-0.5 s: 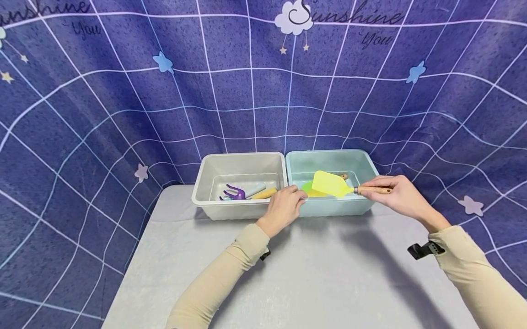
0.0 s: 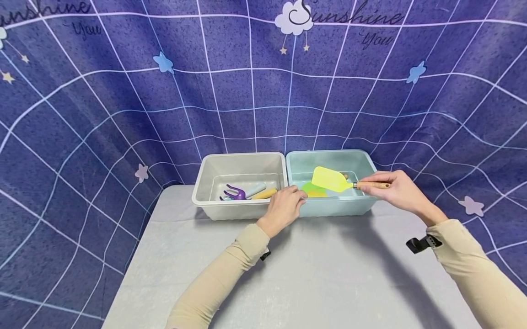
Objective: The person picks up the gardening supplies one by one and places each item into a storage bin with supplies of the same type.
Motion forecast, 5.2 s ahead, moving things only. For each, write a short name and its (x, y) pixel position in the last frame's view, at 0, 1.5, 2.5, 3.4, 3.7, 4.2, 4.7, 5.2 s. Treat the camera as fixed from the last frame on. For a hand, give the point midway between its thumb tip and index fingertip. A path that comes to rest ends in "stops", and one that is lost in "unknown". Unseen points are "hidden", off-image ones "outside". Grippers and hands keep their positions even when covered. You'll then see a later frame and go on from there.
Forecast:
yellow shovel with wooden handle: (343, 183) (337, 172) (337, 173) (333, 176) (332, 177) (330, 179) (329, 182) (328, 185)
right hand: (354, 186) (346, 174) (345, 175) (341, 177) (340, 178) (338, 180) (336, 181) (336, 184)

